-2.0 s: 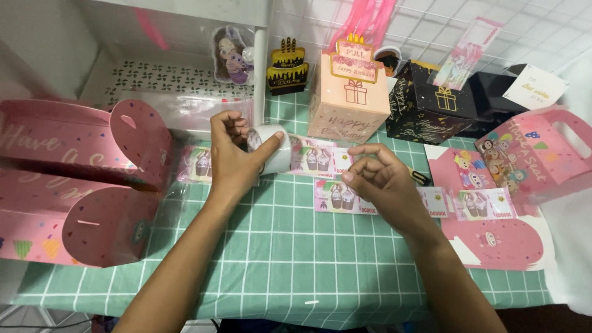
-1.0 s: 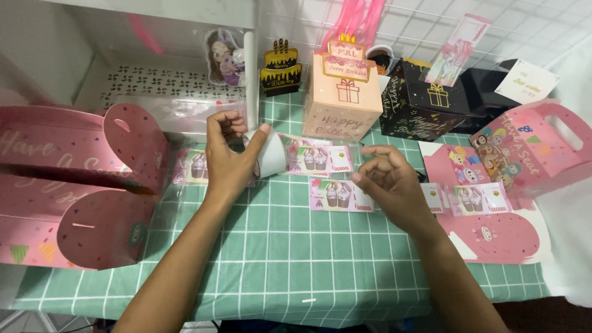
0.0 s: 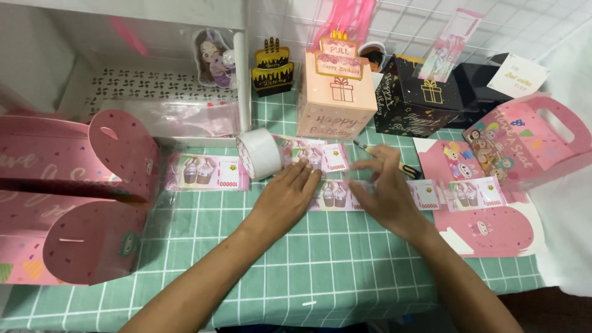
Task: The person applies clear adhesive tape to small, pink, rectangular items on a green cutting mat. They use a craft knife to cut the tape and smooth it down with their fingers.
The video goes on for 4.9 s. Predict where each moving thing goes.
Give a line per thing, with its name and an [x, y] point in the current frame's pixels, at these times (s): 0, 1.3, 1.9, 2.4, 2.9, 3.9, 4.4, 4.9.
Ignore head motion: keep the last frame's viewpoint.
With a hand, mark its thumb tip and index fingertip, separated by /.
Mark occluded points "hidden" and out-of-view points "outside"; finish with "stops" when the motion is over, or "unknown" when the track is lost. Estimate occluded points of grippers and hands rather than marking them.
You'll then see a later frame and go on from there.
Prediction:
pink banknote in clear sleeve: [313, 157] [307, 173] [273, 208] [266, 209] stops
left hand: [307, 187]/[318, 174] [324, 182]/[336, 172] [314, 219]/[300, 220] [310, 218]/[307, 198] [307, 214]/[305, 195] [315, 217]/[308, 190] stops
right hand: [347, 180]/[367, 151] [355, 234]/[376, 199] [364, 226]/[385, 202] [349, 226]/[370, 202] [344, 224]/[366, 200] [337, 224]/[362, 201] stops

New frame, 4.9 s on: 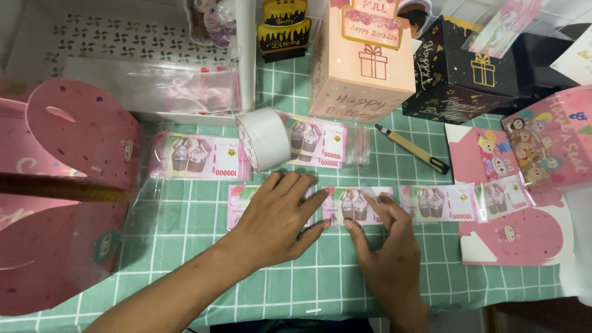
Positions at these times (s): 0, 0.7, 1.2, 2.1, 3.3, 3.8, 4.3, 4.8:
right hand: [348, 227]/[382, 205] [349, 228]/[383, 205] [345, 227]/[380, 207] [346, 202]/[353, 213] [339, 206]/[357, 201] [331, 205]/[363, 199] [356, 199]/[386, 194] [358, 195]/[378, 182]

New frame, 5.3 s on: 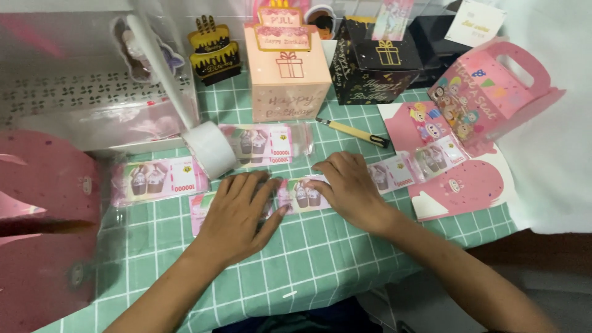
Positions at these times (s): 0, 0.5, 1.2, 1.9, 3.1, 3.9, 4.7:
strip of sleeved pink banknotes: [386, 175] [383, 176] [393, 174] [431, 152] [423, 161] [387, 175] [392, 174]
pink banknote in clear sleeve: [231, 209] [262, 204] [328, 209] [323, 213] [312, 189] [307, 185] [301, 188]
left hand: [285, 211]/[279, 184] [333, 213]/[322, 174] [376, 169]/[373, 174] [355, 194]/[354, 166] [325, 206]/[325, 187] [270, 171]/[270, 160] [256, 174]/[254, 156]
right hand: [309, 184]/[315, 169] [331, 180]/[332, 179] [372, 190]/[375, 165] [456, 162]/[447, 142] [372, 194]/[366, 186] [310, 181]/[306, 166] [248, 168]/[218, 120]

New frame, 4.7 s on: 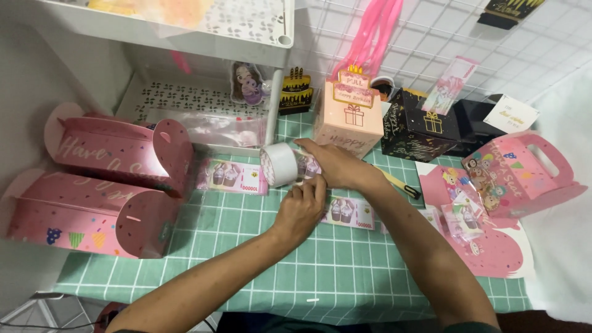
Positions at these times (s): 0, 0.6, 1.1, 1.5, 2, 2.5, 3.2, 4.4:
strip of sleeved pink banknotes: [426, 220] [426, 220] [426, 220] [426, 220] [416, 218] [421, 214] [416, 207] [417, 210]
left hand: [312, 191]/[314, 177] [314, 193]/[320, 175] [303, 192]/[311, 173] [305, 193]/[310, 182] [323, 186]/[314, 197] [339, 200]/[329, 207] [312, 194]/[323, 174] [324, 190]/[334, 181]
right hand: [308, 185]/[295, 144] [314, 182]/[296, 140] [310, 185]/[287, 140] [323, 178]/[307, 148] [393, 201]/[394, 203] [394, 223]/[393, 218] [355, 225]/[353, 204] [346, 179]/[342, 177]

